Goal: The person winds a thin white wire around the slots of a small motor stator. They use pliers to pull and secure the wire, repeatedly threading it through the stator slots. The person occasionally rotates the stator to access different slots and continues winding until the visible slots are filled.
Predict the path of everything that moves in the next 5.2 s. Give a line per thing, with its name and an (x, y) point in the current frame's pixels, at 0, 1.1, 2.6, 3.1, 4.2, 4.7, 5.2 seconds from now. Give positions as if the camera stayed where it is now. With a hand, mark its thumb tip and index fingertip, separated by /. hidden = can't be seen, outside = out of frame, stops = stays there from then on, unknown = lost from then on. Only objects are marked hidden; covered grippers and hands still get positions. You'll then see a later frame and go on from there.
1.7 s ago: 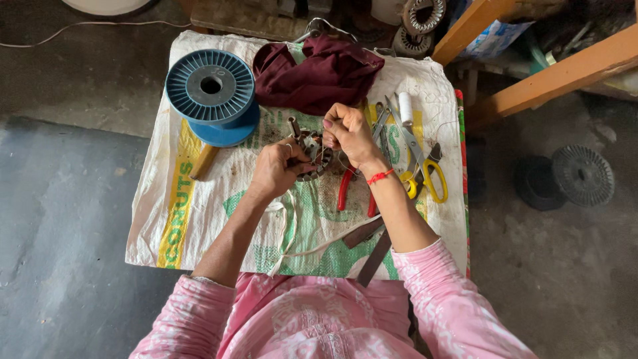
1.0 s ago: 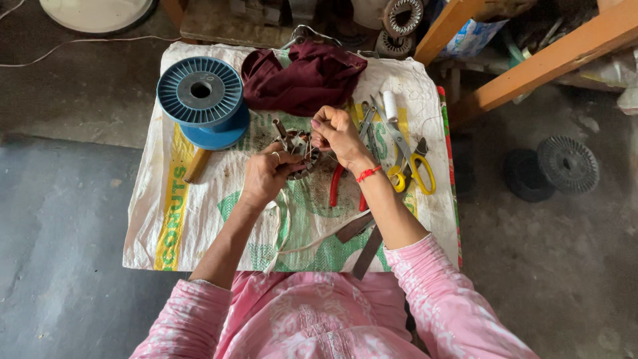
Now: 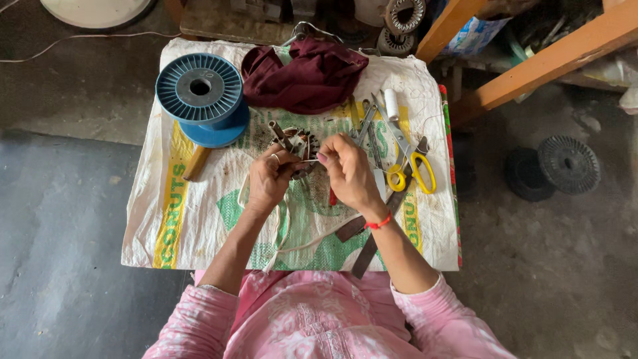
thin white wire: (310, 162) (362, 189) (322, 182) (333, 181) (321, 176) (319, 173) (314, 165)
left hand: (293, 167)/(299, 159) (290, 169)/(295, 167) (295, 178)/(298, 173) (295, 179)/(299, 175) (300, 181)/(302, 177) stops
right hand: (322, 156)/(324, 159) (433, 123)/(438, 118) (341, 177)/(344, 175) (347, 182)/(356, 179) (334, 177)/(337, 176) (328, 175)/(331, 173) (322, 163)/(324, 151)

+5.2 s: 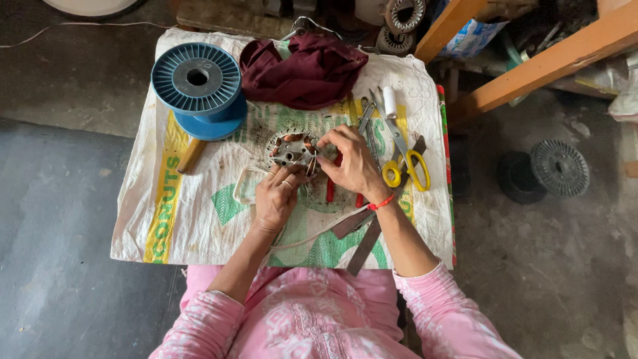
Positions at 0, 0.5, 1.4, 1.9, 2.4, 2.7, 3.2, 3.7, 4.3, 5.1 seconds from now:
thin white wire: (313, 162) (307, 166) (306, 170) (312, 165) (313, 158) (305, 162) (302, 162) (303, 159) (315, 155) (378, 162)
right hand: (321, 160)/(323, 148) (308, 155)/(305, 145) (307, 155)/(308, 150) (309, 147)/(312, 140) (316, 147)/(318, 141) (304, 167)/(312, 157) (304, 167)/(311, 161) (302, 167)/(308, 162) (314, 140)/(318, 136) (504, 157)/(504, 149)

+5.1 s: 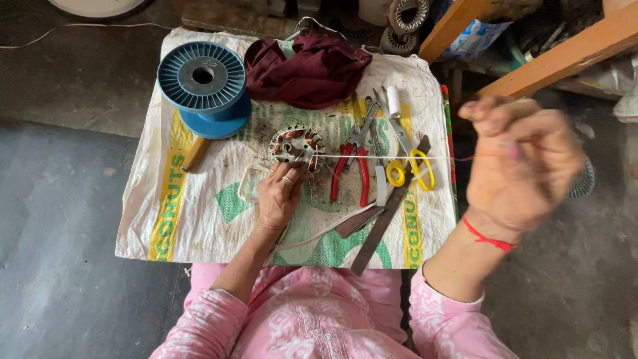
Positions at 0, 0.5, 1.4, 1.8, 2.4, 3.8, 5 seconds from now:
thin white wire: (384, 157) (336, 170) (311, 168) (310, 173) (312, 173) (326, 161) (323, 152)
right hand: (510, 150)/(510, 141) (361, 138)/(365, 138) (308, 180)/(321, 175) (306, 187)/(315, 178) (311, 202)/(309, 193) (323, 126)/(327, 123) (329, 154)/(336, 145)

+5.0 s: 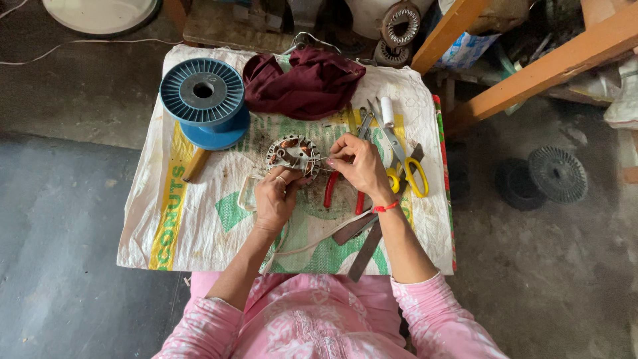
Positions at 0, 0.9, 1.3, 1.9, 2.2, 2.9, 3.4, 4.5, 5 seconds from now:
thin white wire: (321, 160) (349, 152) (378, 155) (316, 169) (319, 171) (312, 190) (309, 167) (310, 161) (312, 163)
left hand: (298, 182)/(300, 174) (299, 179)/(300, 174) (296, 180)/(300, 171) (298, 179)/(300, 173) (296, 180)/(299, 173) (300, 176)/(299, 173) (300, 178)/(301, 173) (308, 172)/(302, 163) (308, 172)/(304, 162)
right hand: (327, 161)/(333, 153) (399, 163)/(392, 153) (454, 169)/(451, 156) (326, 173)/(330, 156) (321, 179)/(324, 174) (321, 206)/(324, 206) (324, 174)/(321, 177) (318, 165)/(321, 162) (322, 169)/(323, 163)

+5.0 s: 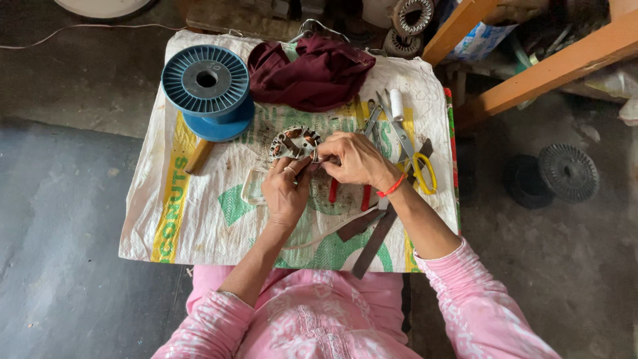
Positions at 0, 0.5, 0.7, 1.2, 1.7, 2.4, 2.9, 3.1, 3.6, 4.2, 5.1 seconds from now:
thin white wire: (316, 157) (314, 154) (313, 150) (315, 149) (317, 150) (317, 150) (320, 147) (326, 143) (326, 144) (320, 148) (320, 151)
right hand: (326, 163)/(326, 157) (310, 151)/(324, 147) (306, 159)/(325, 146) (311, 155)/(325, 147) (315, 153)/(322, 146) (313, 153)/(322, 146) (318, 150)/(319, 142) (318, 152)/(314, 134) (319, 154)/(315, 140) (321, 152)/(318, 142) (324, 157)/(323, 146)

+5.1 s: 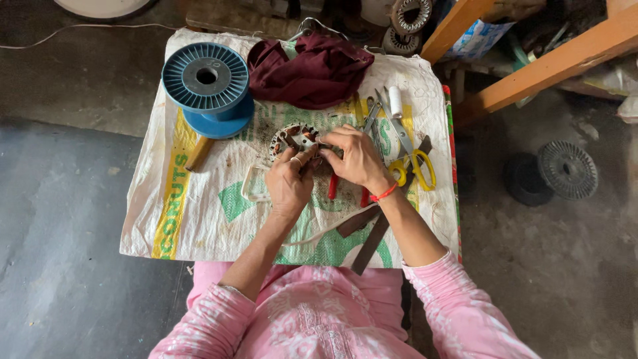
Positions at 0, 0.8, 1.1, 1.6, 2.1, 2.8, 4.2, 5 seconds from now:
thin white wire: (319, 146) (323, 153) (319, 147) (309, 145) (307, 144) (308, 154) (311, 146) (320, 145)
left hand: (314, 163)/(314, 146) (314, 165)/(315, 154) (309, 159)/(307, 143) (331, 177)/(265, 134) (320, 163)/(262, 111) (308, 168)/(294, 143) (309, 159)/(302, 152) (307, 161)/(304, 155)
right hand: (323, 152)/(323, 141) (320, 162)/(326, 164) (316, 153)/(322, 156) (314, 148)/(316, 150) (310, 150)/(313, 154) (311, 154)/(316, 159) (312, 152)/(313, 158) (318, 149)/(321, 153)

